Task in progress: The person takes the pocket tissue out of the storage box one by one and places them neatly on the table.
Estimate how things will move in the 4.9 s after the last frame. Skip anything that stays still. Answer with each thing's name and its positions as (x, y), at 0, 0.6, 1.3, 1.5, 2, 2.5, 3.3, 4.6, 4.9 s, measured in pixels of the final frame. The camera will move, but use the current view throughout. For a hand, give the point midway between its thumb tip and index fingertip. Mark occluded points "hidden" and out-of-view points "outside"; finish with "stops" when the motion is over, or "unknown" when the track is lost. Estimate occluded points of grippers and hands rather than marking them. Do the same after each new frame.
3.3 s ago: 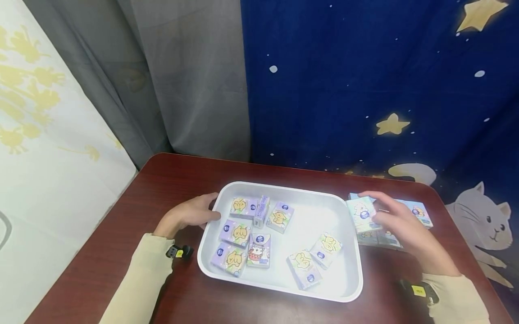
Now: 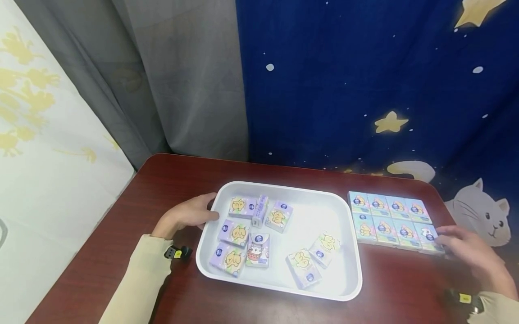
purple tissue pack with orange cat: (303, 268) (303, 268) (303, 268) (303, 268) (302, 269) (302, 267) (305, 272) (347, 254) (370, 249)

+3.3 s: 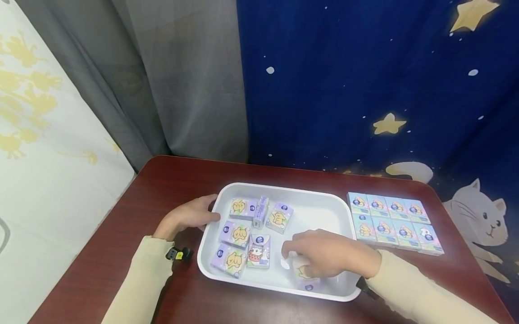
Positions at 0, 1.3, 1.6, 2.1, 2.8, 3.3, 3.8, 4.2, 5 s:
purple tissue pack with orange cat: (306, 272) (348, 253) (371, 249) (376, 259) (373, 262) (373, 262) (375, 267) stops
right hand: (294, 269) (340, 244) (367, 241) (375, 254) (370, 256) (371, 255) (360, 237) (328, 233) (317, 262)

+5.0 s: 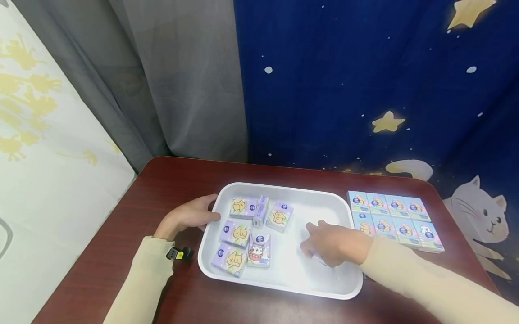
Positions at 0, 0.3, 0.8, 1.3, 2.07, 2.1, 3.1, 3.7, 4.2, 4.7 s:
purple tissue pack with orange cat: (324, 251) (323, 250) (323, 250) (325, 248) (335, 243) (336, 243) (372, 246) (395, 258) (402, 262) (399, 262)
right hand: (317, 261) (319, 264) (320, 265) (314, 247) (325, 238) (326, 238) (366, 237) (393, 252) (401, 257) (396, 257)

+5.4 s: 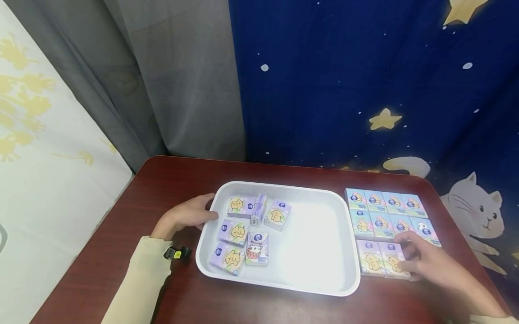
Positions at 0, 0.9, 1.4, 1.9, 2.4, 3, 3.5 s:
right hand: (392, 255) (372, 232) (326, 224) (292, 217) (279, 218) (275, 216) (275, 213)

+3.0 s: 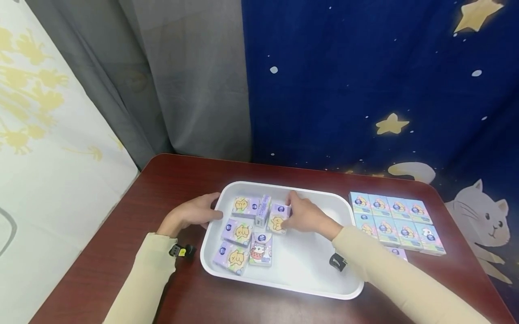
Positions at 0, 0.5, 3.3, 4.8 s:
purple tissue pack with orange cat: (279, 219) (281, 219) hidden (421, 267)

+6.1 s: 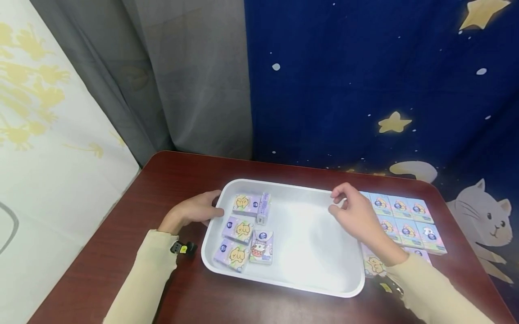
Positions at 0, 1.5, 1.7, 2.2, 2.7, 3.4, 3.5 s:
purple tissue pack with white cat in red: hidden (260, 247) (261, 249) (266, 248) (287, 243) (330, 245) (339, 245)
right hand: (327, 202) (256, 247) (256, 247) (263, 241) (281, 234) (324, 232) (333, 233)

